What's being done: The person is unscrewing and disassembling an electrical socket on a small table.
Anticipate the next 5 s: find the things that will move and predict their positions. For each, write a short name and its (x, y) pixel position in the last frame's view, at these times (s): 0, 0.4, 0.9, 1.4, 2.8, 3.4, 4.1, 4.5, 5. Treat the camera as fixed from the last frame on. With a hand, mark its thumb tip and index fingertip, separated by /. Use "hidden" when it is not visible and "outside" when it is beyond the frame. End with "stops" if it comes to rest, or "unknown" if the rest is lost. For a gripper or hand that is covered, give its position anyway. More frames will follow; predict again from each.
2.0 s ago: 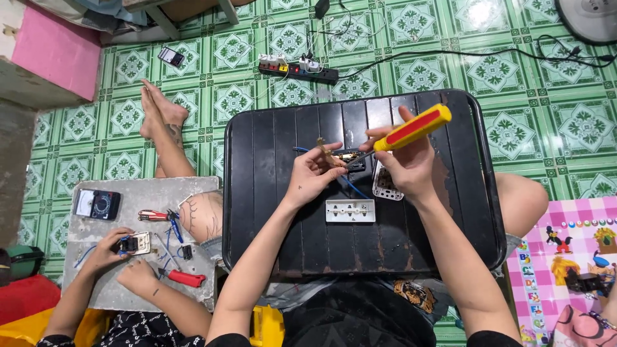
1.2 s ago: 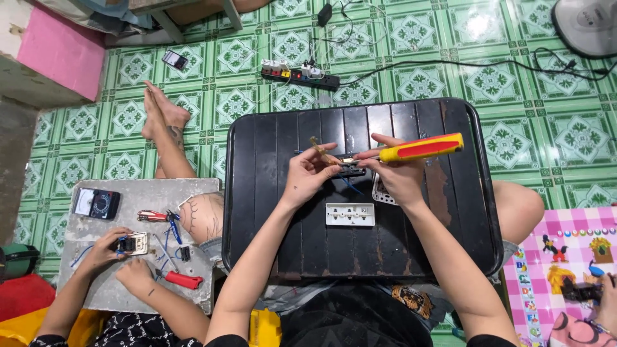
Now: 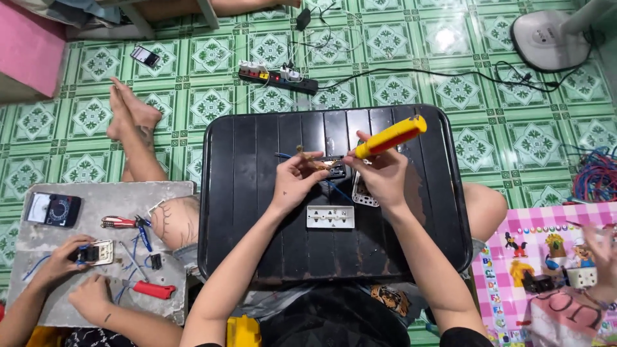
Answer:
yellow and red screwdriver: (386, 139) (384, 135) (384, 135) (382, 137) (386, 138) (390, 142) (393, 151) (407, 139) (384, 136)
left hand: (330, 174)/(323, 151) (330, 173)/(324, 152) (332, 176)/(326, 156) (332, 175)/(328, 156) (326, 176)/(321, 156) (326, 180)/(321, 159) (325, 182)/(323, 161) stops
right hand: (342, 161)/(357, 135) (344, 158)/(358, 130) (345, 160)/(356, 130) (345, 163)/(353, 133) (348, 158)/(355, 136) (350, 162)/(359, 150) (351, 169)/(361, 157) (365, 160)/(375, 139) (358, 167)/(365, 148)

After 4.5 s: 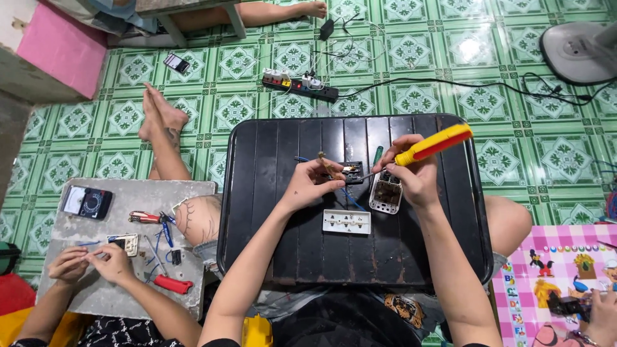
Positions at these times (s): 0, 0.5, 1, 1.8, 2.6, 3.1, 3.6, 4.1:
yellow and red screwdriver: (428, 147) (405, 143) (371, 152) (361, 160) (365, 159) (364, 160) (391, 143) (366, 161)
brass contact strip: (328, 167) (329, 166) (321, 163) (320, 161) (323, 158) (318, 158) (315, 154) (311, 153)
short blue wire: (354, 201) (354, 201) (352, 191) hidden (344, 187) (344, 186) (348, 176) (349, 201)
left hand: (344, 186)/(343, 167) (347, 186)/(345, 168) (345, 180)/(340, 165) (344, 178)/(337, 163) (343, 176)/(337, 159) (338, 172)/(331, 158) (333, 165)/(327, 154) (331, 162)/(323, 151)
right hand: (384, 166)/(395, 145) (377, 173)/(385, 154) (350, 182)/(366, 169) (345, 193)/(354, 178) (357, 190)/(358, 176) (360, 192)/(357, 175) (365, 178)/(386, 165) (350, 191)/(358, 180)

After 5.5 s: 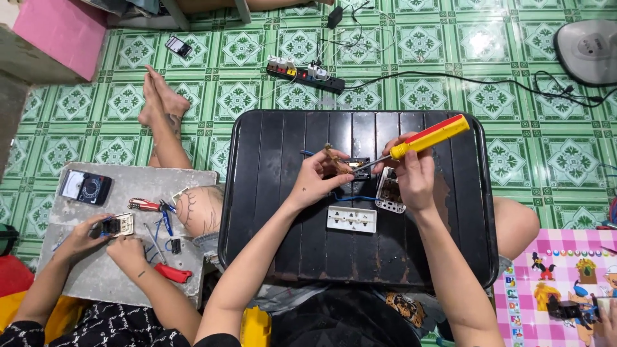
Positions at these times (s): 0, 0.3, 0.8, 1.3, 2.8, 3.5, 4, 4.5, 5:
yellow and red screwdriver: (424, 139) (425, 138) (420, 141) (419, 139) (375, 178) (373, 168) (361, 171) (360, 174) (357, 175)
black socket base: (358, 169) (358, 169) (358, 169) (358, 169) (358, 169) (344, 169) (339, 169) (344, 167) (345, 166)
brass contact strip: (336, 159) (336, 158) (333, 157) (330, 156) (345, 184) hidden hidden hidden hidden
left hand: (353, 180)/(349, 156) (353, 178)/(349, 155) (349, 175)/(345, 152) (346, 174)/(342, 151) (337, 183)/(359, 171) (336, 180)/(342, 153) (334, 173)/(336, 168) (334, 175)/(335, 171) (331, 176)/(332, 173)
right hand: (415, 149)/(403, 138) (413, 148)/(404, 137) (388, 155)/(395, 135) (390, 159)/(407, 121) (370, 180)/(364, 172) (364, 175)/(365, 167) (357, 177)/(358, 167) (361, 181)/(361, 168) (361, 183)/(361, 170)

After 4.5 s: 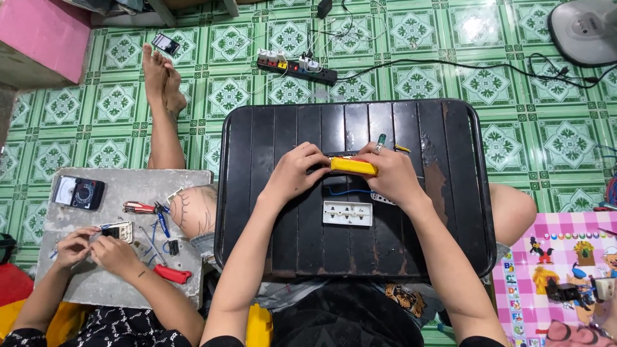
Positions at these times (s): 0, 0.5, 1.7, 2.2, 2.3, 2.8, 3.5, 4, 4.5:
yellow and red screwdriver: (354, 167) (351, 168) (355, 163) (349, 163) (348, 164) (358, 159) (359, 156) (391, 134) (397, 129)
black socket base: (337, 160) (338, 160) (332, 167) (341, 160) (345, 159) (343, 163) (339, 159) (352, 151) (356, 143)
left hand: (328, 169)/(328, 165) (324, 171)/(325, 167) (323, 170)/(321, 170) (324, 168)/(322, 169) (325, 168)/(323, 167) (327, 170)/(328, 164) (331, 172)/(329, 146) (334, 168)/(327, 139) (330, 153)/(301, 141)
right hand: (355, 174)/(355, 161) (356, 175)/(355, 163) (361, 172)/(359, 162) (364, 171)/(360, 162) (364, 171)/(360, 162) (363, 168)/(359, 152) (365, 167)/(361, 146) (372, 144)/(372, 135) (374, 141)/(379, 128)

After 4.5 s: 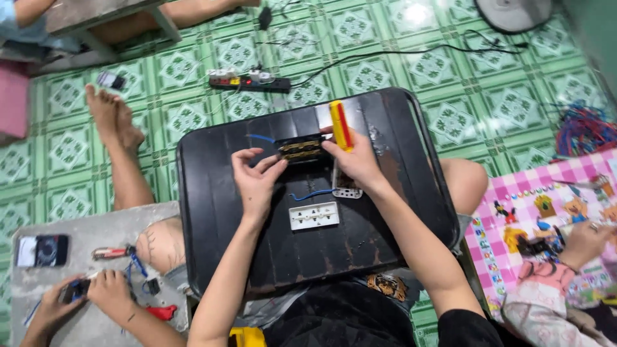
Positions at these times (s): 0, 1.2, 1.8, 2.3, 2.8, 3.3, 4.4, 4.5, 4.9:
yellow and red screwdriver: (341, 127) (328, 137) (332, 134) (329, 136) (333, 135) (329, 136) (360, 121) stops
black socket base: (301, 149) (296, 153) (297, 153) (295, 155) (297, 154) (293, 156) (299, 169) (302, 170) (300, 163)
brass contact strip: (302, 154) (298, 158) (298, 157) (296, 159) (298, 158) (294, 160) (302, 172) (305, 174) (302, 166)
brass contact strip with blue wire: (300, 146) (295, 151) (296, 149) (294, 151) (296, 151) (292, 152) (298, 164) (300, 166) (299, 159)
left hand: (283, 162)/(253, 156) (285, 163)/(274, 142) (283, 162)/(272, 140) (287, 163)/(273, 143) (291, 166)/(273, 142) (295, 172)/(272, 142) (294, 185)/(285, 167) (297, 184)/(287, 169) (296, 176)/(289, 153)
right hand: (323, 143)/(325, 129) (310, 154)/(313, 130) (314, 155)/(319, 130) (309, 155)/(316, 130) (315, 158)/(322, 132) (313, 154)/(317, 134) (359, 126)/(353, 110) stops

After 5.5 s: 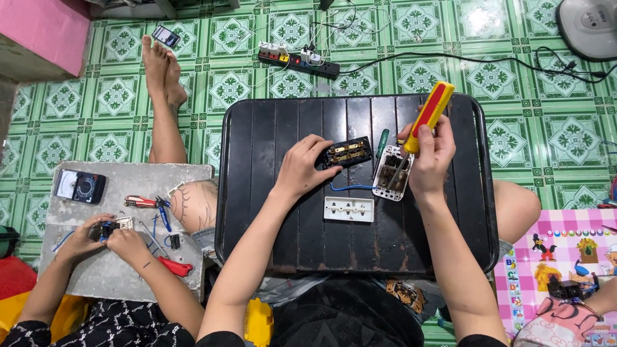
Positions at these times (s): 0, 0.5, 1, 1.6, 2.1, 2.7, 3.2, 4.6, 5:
yellow and red screwdriver: (426, 121) (423, 121) (420, 121) (414, 122) (417, 122) (418, 122) (440, 119) (373, 153) (362, 158)
brass contact strip with blue wire: (347, 148) (347, 148) (341, 149) (340, 148) (339, 146) (339, 144) (360, 180) (352, 176) (347, 177)
left hand: (338, 167)/(331, 144) (337, 170)/(328, 141) (331, 169)/(324, 141) (334, 167)/(325, 141) (326, 152)/(327, 147) (323, 149)/(322, 148) (346, 175)/(346, 173) (345, 178)/(340, 174) (345, 176)/(340, 175)
right hand: (425, 125)/(420, 109) (422, 125)/(418, 111) (419, 126)/(415, 112) (413, 126)/(408, 114) (416, 126)/(410, 111) (417, 126)/(412, 113) (437, 121)/(438, 108) (356, 169)/(378, 142) (349, 172)/(364, 145)

